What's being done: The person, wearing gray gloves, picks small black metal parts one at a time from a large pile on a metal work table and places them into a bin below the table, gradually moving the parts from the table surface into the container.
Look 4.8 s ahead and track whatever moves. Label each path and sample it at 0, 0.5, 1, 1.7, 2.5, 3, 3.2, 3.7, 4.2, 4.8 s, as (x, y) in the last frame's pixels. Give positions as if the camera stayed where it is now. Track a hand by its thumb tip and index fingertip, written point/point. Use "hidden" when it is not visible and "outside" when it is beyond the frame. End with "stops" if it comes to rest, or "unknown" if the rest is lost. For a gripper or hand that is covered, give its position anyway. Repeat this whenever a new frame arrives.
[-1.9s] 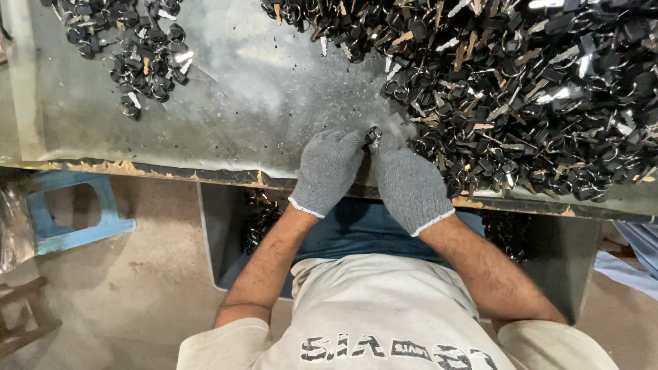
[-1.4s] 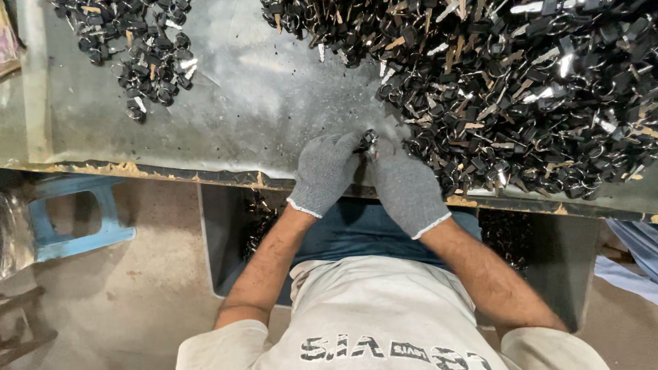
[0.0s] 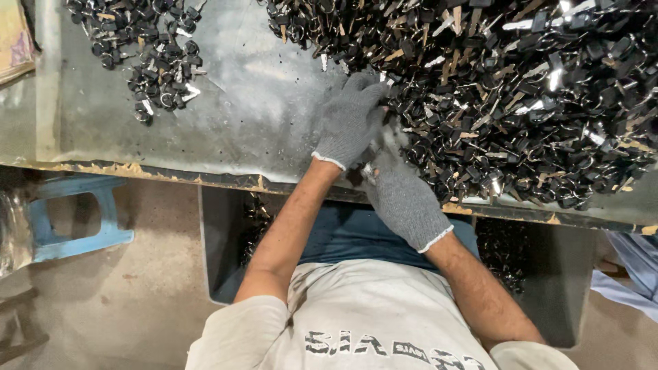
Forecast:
black-headed keys on a ring: hidden (364, 135) (372, 139) (371, 150) hidden hidden hidden hidden hidden hidden
black-headed keys on a ring: hidden hidden hidden hidden (387, 140) (366, 141) (371, 161) (365, 168) (370, 157) (371, 158)
small metal hand tool: (368, 171) (366, 176) (373, 159) (375, 172) (366, 196) (362, 185) (385, 161) (370, 185) (369, 168) (379, 171)
left hand: (378, 114)/(384, 95) (348, 134)/(354, 118) (357, 163)/(359, 146) (358, 166)/(359, 154) (378, 170)/(390, 162) (352, 149)/(357, 130) (359, 159)/(356, 124) (356, 173)/(356, 153) (353, 168)/(356, 154) (357, 171)/(356, 160)
right hand: (367, 187)/(381, 159) (369, 189)/(379, 176) (372, 170)/(384, 137) (375, 184)/(384, 165) (368, 212)/(380, 193) (360, 196)/(376, 187) (381, 174)/(397, 147) (371, 202)/(381, 188) (380, 179)/(389, 173) (379, 188)/(382, 182)

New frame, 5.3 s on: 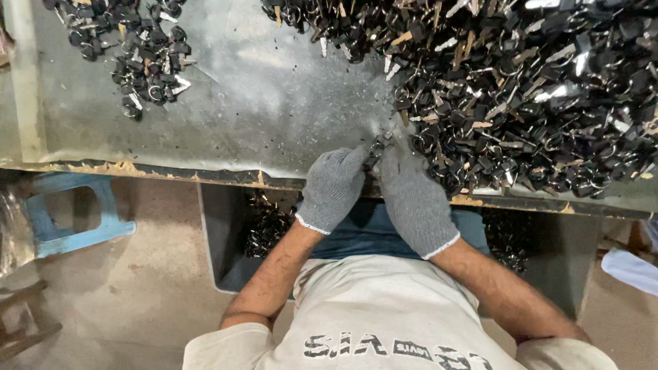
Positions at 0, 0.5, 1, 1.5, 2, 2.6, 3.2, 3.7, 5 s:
small metal hand tool: (385, 168) (382, 168) (386, 162) (379, 163) (388, 157) (378, 155) hidden hidden (380, 166)
left hand: (358, 170)/(363, 152) (360, 169)/(361, 154) (365, 172)/(363, 166) (328, 46)/(342, 33) (370, 158)/(368, 142) (365, 161)/(365, 147) (364, 163)/(367, 146) (358, 164)/(369, 139) (356, 176)/(345, 179)
right hand: (390, 175)/(396, 148) (390, 177)/(390, 153) (385, 179)/(398, 141) (379, 180)/(383, 155) (390, 176)/(402, 164) (390, 169)/(394, 162) (397, 167)/(396, 157) (394, 179)/(399, 161) (381, 181)/(386, 153)

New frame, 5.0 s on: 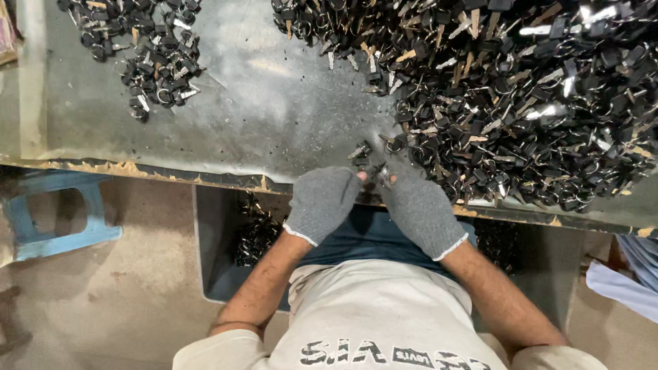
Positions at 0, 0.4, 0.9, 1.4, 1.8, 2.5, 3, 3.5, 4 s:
black-headed keys on a ring: (361, 155) (369, 157) (372, 151) (377, 145) (377, 146) hidden hidden hidden hidden
black-headed keys on a ring: hidden hidden hidden hidden hidden (368, 148) (367, 148) (369, 149) (371, 163)
left hand: (360, 182)/(349, 185) (359, 168)/(365, 139) (360, 168)/(357, 149) (358, 168)/(362, 157) (359, 169)/(362, 155) (358, 171)/(364, 151) (356, 172)/(364, 153) (357, 170)/(356, 158) (362, 176)/(360, 169)
right hand: (384, 188)/(389, 161) (378, 185)/(389, 157) (383, 180)/(388, 146) (387, 179)/(389, 157) (389, 177)/(398, 146) (376, 180)/(385, 145) (378, 181)/(386, 165) (381, 184)/(384, 149) (365, 180)/(377, 168)

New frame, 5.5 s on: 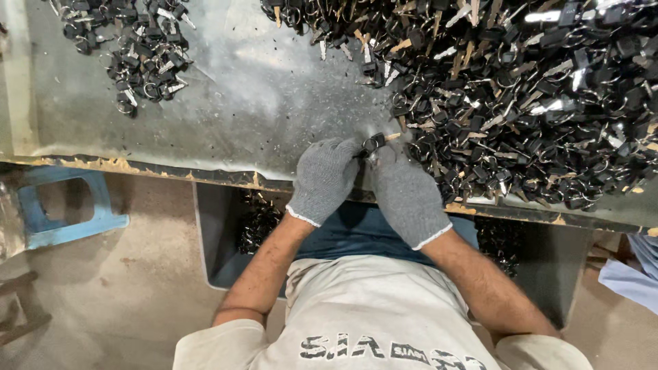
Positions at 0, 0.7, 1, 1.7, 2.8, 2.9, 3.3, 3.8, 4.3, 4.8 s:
black-headed keys on a ring: (376, 142) (374, 145) (363, 137) hidden hidden hidden hidden hidden hidden hidden
black-headed keys on a ring: hidden hidden hidden (362, 144) (358, 161) (357, 161) (370, 167) (360, 163) (358, 162) (181, 94)
small metal hand tool: hidden hidden hidden hidden (372, 182) (365, 192) (389, 178) (376, 173) (369, 170) (381, 174)
left hand: (353, 162)/(357, 143) (355, 164)/(356, 149) (351, 166)/(353, 141) (347, 169)/(357, 151) (349, 179)/(340, 175) (343, 172)/(340, 154) (354, 173)/(361, 147) (349, 173)/(343, 151) (340, 165)/(337, 148) (371, 128)/(366, 113)
right hand: (375, 168)/(384, 158) (384, 170)/(393, 160) (380, 180)/(388, 165) (376, 173)/(388, 168) (373, 196)/(387, 195) (363, 204)/(374, 169) (386, 193)/(400, 177) (374, 189)/(384, 183) (371, 182)/(381, 173) (380, 193)/(389, 176)

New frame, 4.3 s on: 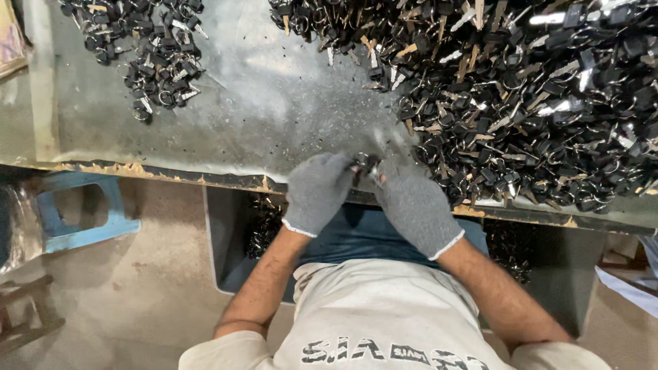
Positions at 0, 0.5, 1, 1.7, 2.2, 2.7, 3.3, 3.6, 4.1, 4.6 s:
black-headed keys on a ring: (365, 164) (194, 101) stops
black-headed keys on a ring: hidden (383, 113) (380, 137) (380, 154) (384, 146) (378, 165) hidden hidden hidden hidden
black-headed keys on a ring: hidden hidden hidden hidden hidden hidden (376, 147) (366, 153) (374, 148) (146, 120)
small metal hand tool: (376, 173) (388, 176) (381, 157) (382, 159) (383, 161) (377, 177) (397, 177) (379, 165) (384, 161) (396, 177)
left hand: (347, 167)/(344, 151) (377, 131)/(373, 116) (366, 167)/(371, 151) (368, 168)/(371, 155) (361, 175)/(366, 152) (369, 184)/(363, 179) (365, 173)/(364, 156) (365, 170)/(368, 156) (355, 161)/(354, 144) (384, 152)/(394, 129)
right hand: (378, 185)/(388, 175) (387, 195)/(396, 178) (392, 166)/(399, 161) (398, 172)/(404, 155) (376, 182)/(378, 173) (379, 189)/(385, 184) (397, 188)/(411, 160) (393, 177)/(400, 157) (384, 177)/(397, 155) (398, 197)/(413, 151)

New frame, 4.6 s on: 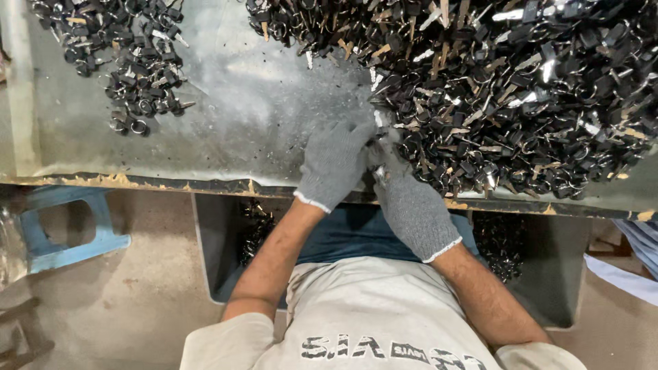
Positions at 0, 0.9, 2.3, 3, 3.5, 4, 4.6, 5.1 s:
black-headed keys on a ring: (380, 132) (356, 159) (364, 145) (360, 154) (152, 119) stops
black-headed keys on a ring: hidden hidden hidden hidden (368, 109) (356, 137) (362, 138) (362, 144)
small metal hand tool: (378, 173) (353, 186) hidden (369, 161) (366, 166) (370, 164) (363, 155) (361, 154)
left hand: (365, 149)/(372, 126) (353, 143)/(376, 122) (342, 163)/(355, 143) (351, 172)/(349, 164) (350, 104)/(353, 88) (351, 158)/(343, 141) (346, 161)/(347, 145) (347, 161)/(350, 147)
right hand: (381, 193)/(393, 147) (356, 199)/(365, 187) (367, 168)/(374, 160) (364, 177)/(370, 172) (361, 184)/(372, 158) (370, 178)/(386, 146) (368, 168)/(377, 144) (375, 165)/(380, 160)

